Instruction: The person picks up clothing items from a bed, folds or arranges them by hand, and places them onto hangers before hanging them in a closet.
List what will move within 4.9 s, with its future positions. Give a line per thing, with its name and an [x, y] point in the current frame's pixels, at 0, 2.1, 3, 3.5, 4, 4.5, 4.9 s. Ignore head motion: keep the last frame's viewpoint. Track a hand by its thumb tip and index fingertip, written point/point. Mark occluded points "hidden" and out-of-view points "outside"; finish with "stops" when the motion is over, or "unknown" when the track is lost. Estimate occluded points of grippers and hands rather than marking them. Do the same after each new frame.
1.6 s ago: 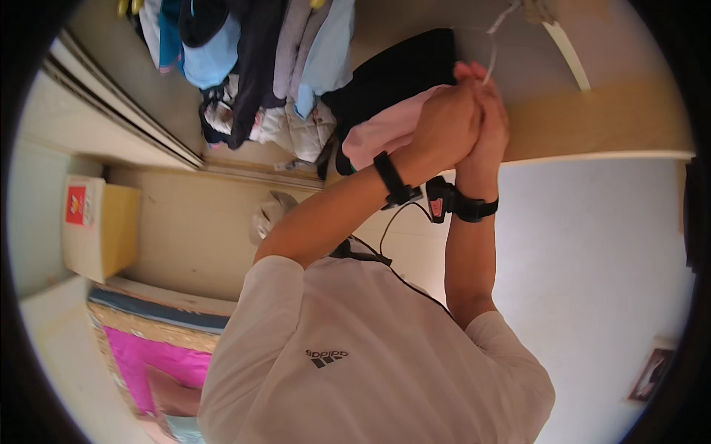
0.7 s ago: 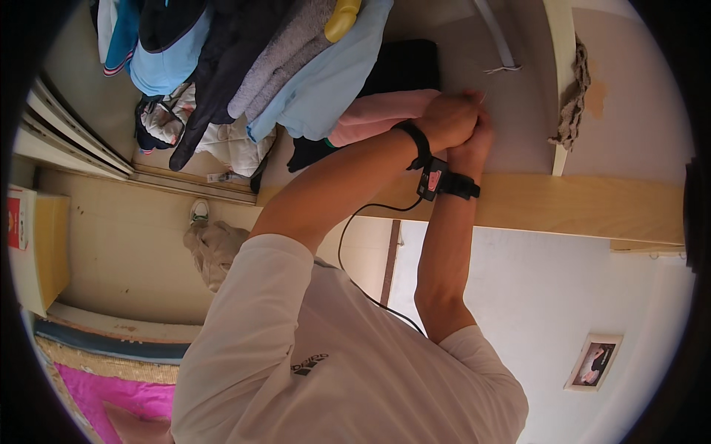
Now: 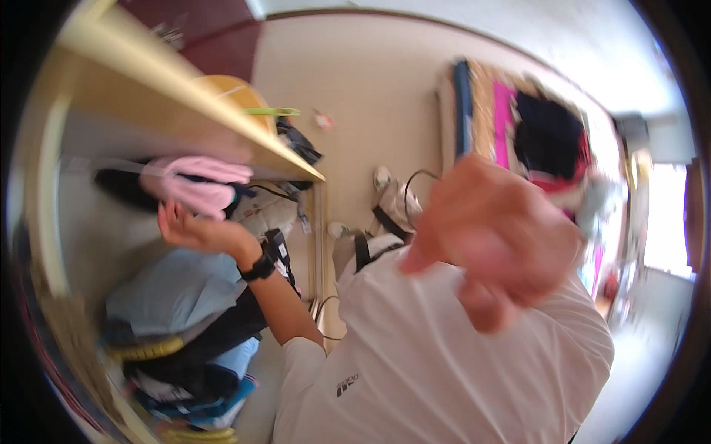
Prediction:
pink wire hanger: hidden [630, 112] [579, 169] [609, 151] [678, 221] [609, 238] [594, 245]
navy pants with white piping: [544, 131] [544, 131] [531, 121] [557, 109] [572, 140] [557, 156] [604, 192]
black pants: hidden [615, 102] [555, 151] [575, 130] [613, 179] [577, 212] [559, 214]
left hand: [189, 202]/[181, 193] [505, 71]/[508, 77] [517, 105]/[515, 109] [507, 93]/[504, 96] [551, 130]/[548, 139] [604, 136]/[600, 141] [673, 139]/[670, 144]
right hand: [421, 271]/[381, 234] [663, 154]/[666, 150] [573, 183]/[570, 187] [604, 183]/[600, 186] [664, 270]/[656, 271] [589, 269]/[577, 274] [574, 260]/[560, 264]

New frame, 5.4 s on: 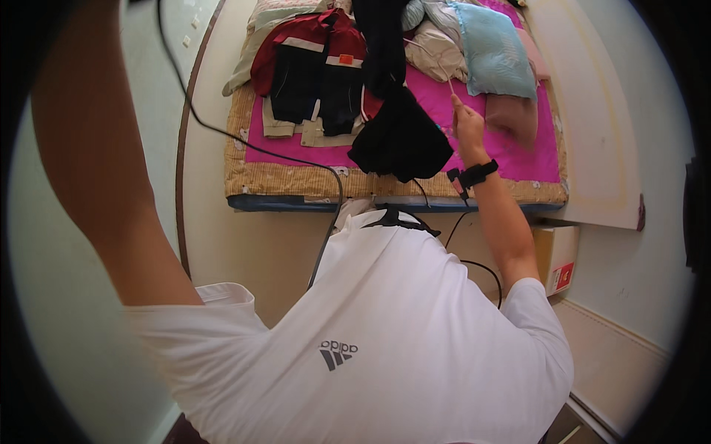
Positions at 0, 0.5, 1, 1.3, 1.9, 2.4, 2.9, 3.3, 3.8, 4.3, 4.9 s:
pink wire hanger: [438, 61] [457, 46] [473, 35] [447, 74] [413, 100] [457, 88] [382, 98] [462, 103] [446, 112] [503, 130] [490, 127]
navy pants with white piping: [381, 39] [388, 63] [363, 51] [416, 82] [369, 113] [342, 132] [360, 86] [375, 91] [360, 115] [364, 111] [439, 136]
black pants: [402, 139] [442, 123] [444, 115] [402, 144] [304, 72] [404, 122] [404, 120] [417, 119] [410, 131] [353, 114] [401, 94]
left hand: [161, 13]/[155, 12] [331, 167]/[330, 161] [427, 131]/[429, 116] [392, 109]/[393, 106] [265, 12]/[270, 8] [225, 146]/[224, 144] [388, 139]/[389, 115] [387, 127]/[395, 113] [395, 136]/[393, 127] [320, 92]/[349, 79] [379, 91]/[382, 84]
right hand: [454, 97]/[455, 120] [483, 98]/[481, 126] [501, 96]/[497, 116] [468, 118]/[464, 135] [417, 139]/[412, 149] [453, 126]/[444, 140] [422, 151]/[425, 162] [470, 148]/[462, 162] [462, 152]/[455, 155] [495, 157]/[490, 160] [466, 118]/[458, 111]

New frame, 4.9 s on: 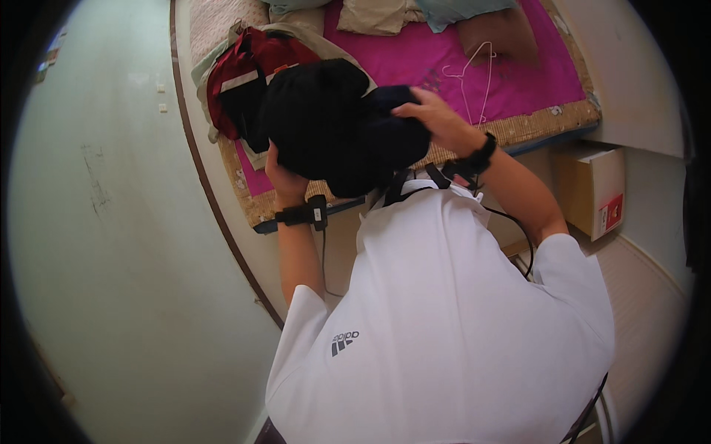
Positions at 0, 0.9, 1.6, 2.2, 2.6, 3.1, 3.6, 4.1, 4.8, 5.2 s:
navy pants with white piping: [389, 128] [422, 125] [404, 139] [393, 185] [384, 187] [383, 169] [407, 172] [396, 182] [387, 192] [377, 180]
black pants: [313, 117] [313, 142] stops
left hand: [279, 143]/[286, 123] [407, 150]/[400, 107] [311, 186]/[283, 136] [354, 223]/[358, 222] [345, 214]/[345, 204] [393, 210]/[403, 183] [393, 218]/[414, 208] [381, 195]/[387, 174] [384, 208]/[394, 187] [384, 196]/[388, 181]
right hand: [395, 110]/[386, 99] [495, 119]/[478, 100] [554, 112]/[549, 120] [457, 194]/[443, 180] [429, 216]/[427, 201] [421, 224]/[409, 207] [429, 233]/[417, 223] [415, 235]/[401, 227] [432, 225]/[423, 215] [395, 235]/[379, 222]

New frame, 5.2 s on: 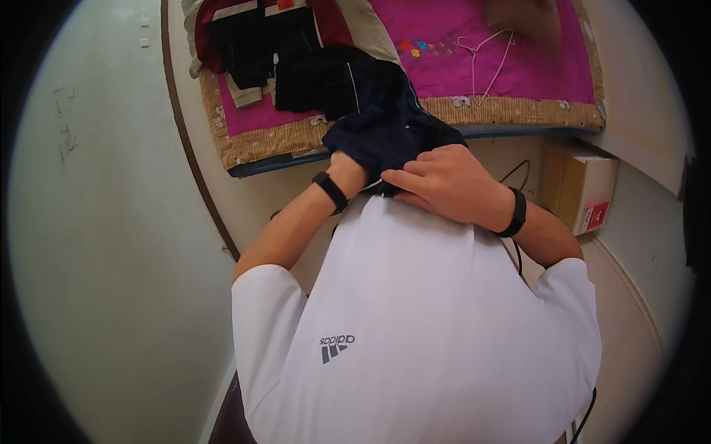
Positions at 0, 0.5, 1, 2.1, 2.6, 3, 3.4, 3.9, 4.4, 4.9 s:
navy pants with white piping: [389, 131] [386, 113] [435, 104] [396, 128] [394, 131] [386, 145] [381, 121] [380, 113] [369, 105] [385, 121]
left hand: [387, 150]/[394, 134] [367, 157]/[354, 150] [409, 153]/[406, 134] [291, 116]/[303, 103] [407, 224]/[414, 180] [365, 206]/[383, 189] [347, 173]/[355, 156] [356, 155]/[362, 139] [389, 168]/[404, 160] [396, 187]/[412, 169]
right hand: [409, 196]/[395, 179] [446, 131]/[439, 117] [522, 90]/[515, 71] [457, 166]/[459, 136] [419, 203]/[415, 197] [448, 168]/[449, 156] [391, 173]/[386, 166] [403, 140]/[396, 137] [371, 134]/[366, 124] [392, 142]/[386, 142]

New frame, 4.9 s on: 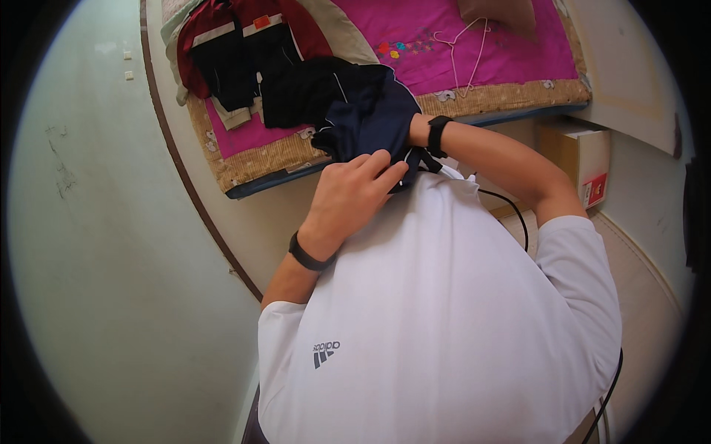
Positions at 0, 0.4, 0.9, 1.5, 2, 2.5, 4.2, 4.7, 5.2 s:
navy pants with white piping: [372, 124] [369, 124] [354, 134] [337, 148] [345, 131] [364, 91] [395, 147] [374, 136] [339, 97]
left hand: [390, 188]/[403, 168] [380, 192]/[402, 170] [321, 190]/[351, 178] [302, 221]/[311, 226] [260, 184]/[278, 170] [352, 139]/[337, 105] [301, 205]/[309, 196] [207, 209]/[189, 218] [148, 176]/[138, 166]
right hand: [382, 144]/[376, 146] [438, 144]/[421, 123] [387, 134]/[379, 120] [375, 151]/[365, 140] [425, 108]/[426, 99] [372, 140]/[366, 115] [520, 172]/[506, 155] [553, 130]/[569, 121] [578, 45]/[605, 36]

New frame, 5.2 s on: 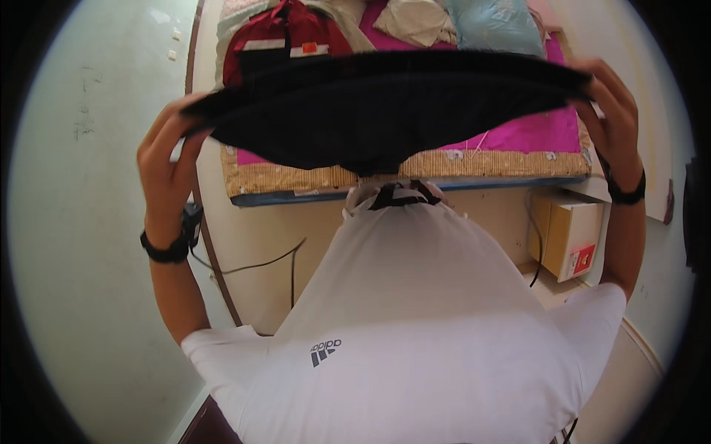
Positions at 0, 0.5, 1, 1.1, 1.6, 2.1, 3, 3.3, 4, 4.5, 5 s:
navy pants with white piping: [383, 109] outside outside outside outside [532, 261] [452, 45] [427, 51] [422, 30] [460, 26] [423, 54]

